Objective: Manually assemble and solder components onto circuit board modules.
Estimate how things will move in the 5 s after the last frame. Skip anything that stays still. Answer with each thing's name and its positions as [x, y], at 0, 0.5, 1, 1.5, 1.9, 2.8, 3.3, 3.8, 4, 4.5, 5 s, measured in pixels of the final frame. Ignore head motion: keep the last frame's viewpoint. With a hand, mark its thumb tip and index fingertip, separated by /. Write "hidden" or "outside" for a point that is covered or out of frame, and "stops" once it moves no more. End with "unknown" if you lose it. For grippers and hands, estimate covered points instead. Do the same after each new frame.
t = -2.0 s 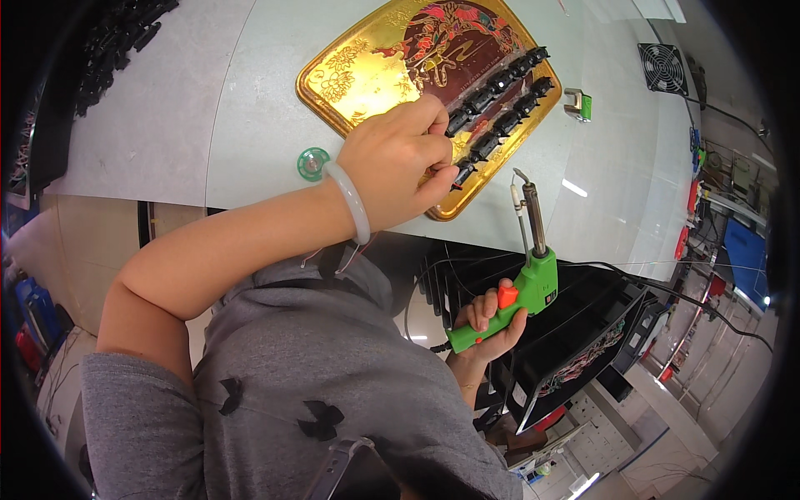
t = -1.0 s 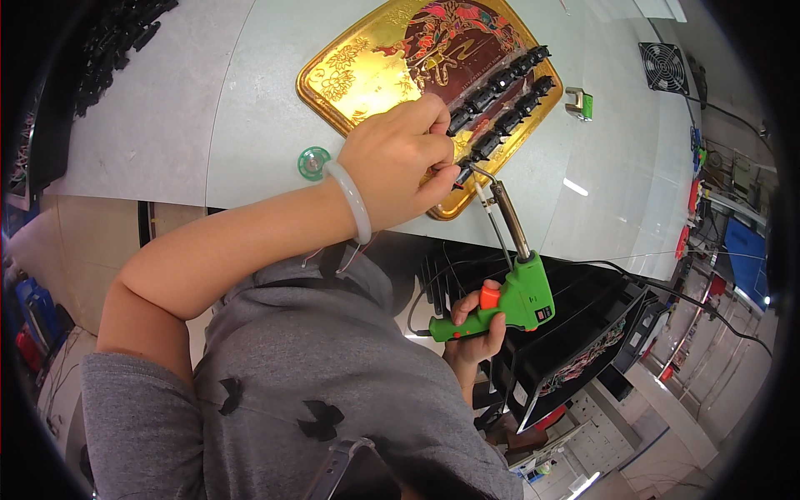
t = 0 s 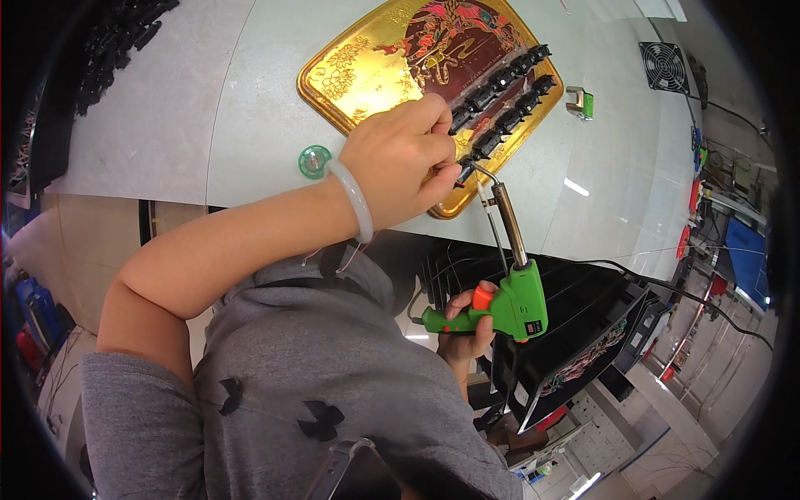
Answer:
green soldering gun: [520, 300] [506, 305] [492, 309] [487, 307] [487, 308] [542, 298] [540, 290] [540, 286] [547, 289] [552, 295] [570, 289]
round green circuit board with wires: [315, 161] [315, 163] [315, 163] [315, 162] [316, 163] [317, 159] [315, 158] [319, 163] [318, 162] [319, 164] [348, 170]
left hand: [445, 166]/[435, 163] [445, 168]/[435, 165] [444, 168]/[433, 165] [444, 168]/[433, 168] [444, 169]/[433, 166] [453, 174]/[436, 170] [454, 173]/[449, 166] [451, 169]/[446, 162] [455, 169]/[446, 164] [454, 170]/[445, 165] [464, 255]/[436, 239]
right hand: [492, 321]/[483, 283] [471, 314]/[471, 279] [456, 309]/[464, 276] [452, 305]/[461, 273] [449, 303]/[462, 272] [521, 333]/[510, 285] [524, 324]/[509, 285] [527, 320]/[511, 282] [532, 318]/[520, 280] [535, 323]/[522, 283] [569, 333]/[536, 274]

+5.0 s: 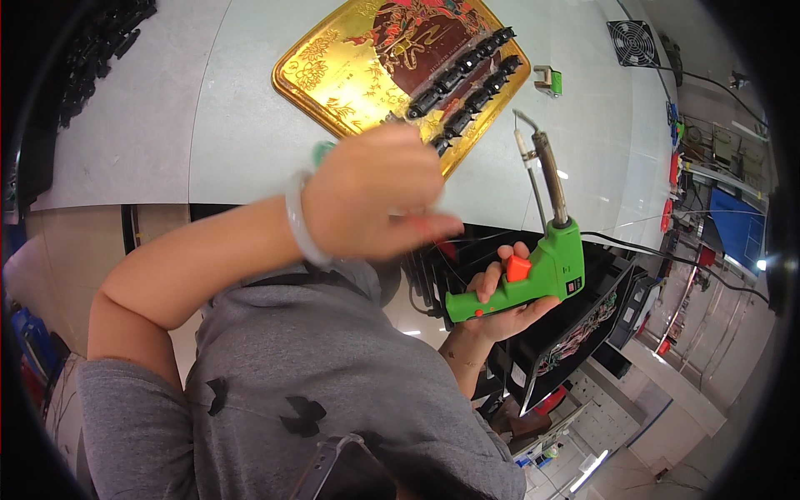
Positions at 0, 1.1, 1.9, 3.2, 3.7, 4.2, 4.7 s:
green soldering gun: [555, 260] [542, 234] [523, 235] [494, 239] [495, 242] [492, 235] [499, 235]
round green circuit board with wires: [324, 154] [380, 310] [349, 299] [338, 293] [337, 294] [343, 288] [349, 300]
left hand: [444, 228]/[414, 213] [508, 307]/[536, 275] [479, 306]/[510, 278] [452, 296]/[491, 269] [451, 308]/[491, 290] [449, 301]/[485, 286] [458, 305]/[492, 294]
right hand: [559, 304]/[519, 248] [542, 285]/[524, 231] [518, 286]/[517, 267] [485, 290]/[492, 285] [487, 291]/[496, 287] [489, 285]/[499, 286] [498, 284]/[505, 286]

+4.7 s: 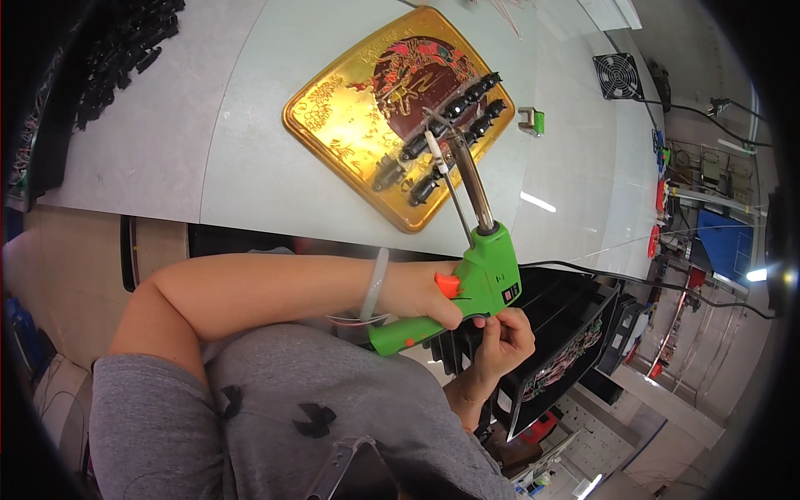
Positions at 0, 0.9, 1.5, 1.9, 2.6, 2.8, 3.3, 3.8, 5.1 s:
green soldering gun: [488, 267] [491, 269] [494, 273] [502, 273] [577, 291] [581, 285] [597, 271] [601, 267] [526, 169]
round green circuit board with wires: [350, 324] [354, 326] [361, 326] [366, 324] hidden hidden hidden hidden hidden
left hand: [450, 330]/[481, 320] [452, 327]/[483, 317] [461, 322]/[476, 306] [478, 317]/[469, 292] [367, 233]/[384, 166] [328, 167]/[335, 105] [302, 176]/[313, 115] [287, 164]/[303, 104] [287, 162]/[306, 102]
right hand: [487, 311]/[493, 313] [489, 309]/[494, 310] [462, 347]/[452, 334] [469, 332]/[465, 275] [537, 313]/[536, 281] [539, 305]/[550, 275] [557, 297]/[567, 264] [561, 284]/[577, 255] [531, 213]/[548, 167]

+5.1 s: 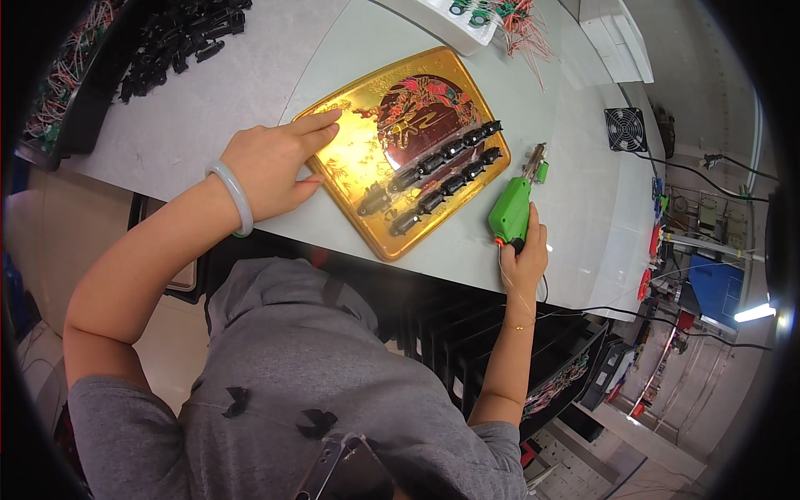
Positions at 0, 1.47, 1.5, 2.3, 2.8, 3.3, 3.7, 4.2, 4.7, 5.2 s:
green soldering gun: [512, 207] [597, 274] [598, 282] [511, 290] [515, 264] [520, 308] [508, 319] [500, 321] [490, 324] [484, 324]
round green circuit board with wires: hidden hidden hidden [254, 206] [254, 217] [290, 245] [312, 212] [306, 213] [296, 261] [306, 207]
left hand: [306, 179]/[328, 131] [315, 181]/[333, 129] [315, 182]/[333, 130] [338, 123]/[308, 154] [347, 152]/[345, 164] [372, 189]/[366, 203] [398, 186]/[386, 181] [408, 192]/[396, 191] [419, 212]/[406, 204] [412, 211]/[401, 206]
right hand: [514, 247]/[533, 206] [553, 283]/[584, 256] [551, 293]/[582, 261] [479, 322]/[486, 271] [476, 292]/[495, 237] [479, 337]/[501, 288] [470, 345]/[490, 300] [466, 348]/[477, 304] [466, 352]/[460, 312] [462, 350]/[452, 317]

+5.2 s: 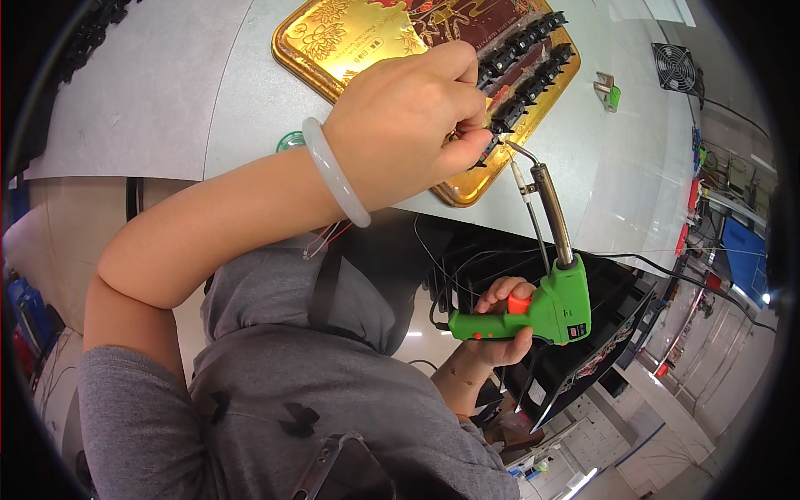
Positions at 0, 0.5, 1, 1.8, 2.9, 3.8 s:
green soldering gun: [560, 301] [555, 303] [537, 303] [504, 297] [502, 307] [488, 299]
right hand: [532, 337]/[517, 288] [521, 332]/[510, 288] [498, 320]/[495, 282] [457, 282]/[469, 263] [459, 286]/[478, 264] [441, 276]/[462, 255]

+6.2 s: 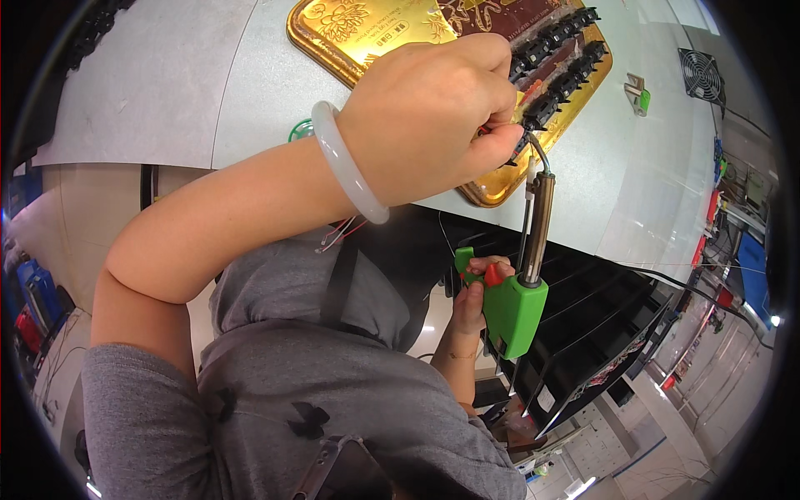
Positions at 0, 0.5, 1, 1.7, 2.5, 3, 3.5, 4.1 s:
green soldering gun: [515, 312] [513, 311] [503, 301] [510, 302] [568, 290] [572, 302] [561, 303] [554, 291]
round green circuit board with wires: [302, 130] [303, 131] [302, 131] [301, 132] [299, 133] [315, 224] stops
left hand: [500, 130]/[478, 123] [506, 136]/[480, 131] [507, 136]/[477, 132] [505, 137]/[481, 131] [503, 137]/[484, 130] [525, 128]/[525, 124] [526, 121]/[517, 118] [522, 121]/[517, 120]
right hand: [471, 285]/[494, 262] [470, 282]/[494, 259] [459, 269]/[484, 251] [463, 270]/[486, 253] [552, 328]/[535, 281] [534, 337]/[528, 278] [512, 338]/[513, 278] [510, 330]/[506, 277]

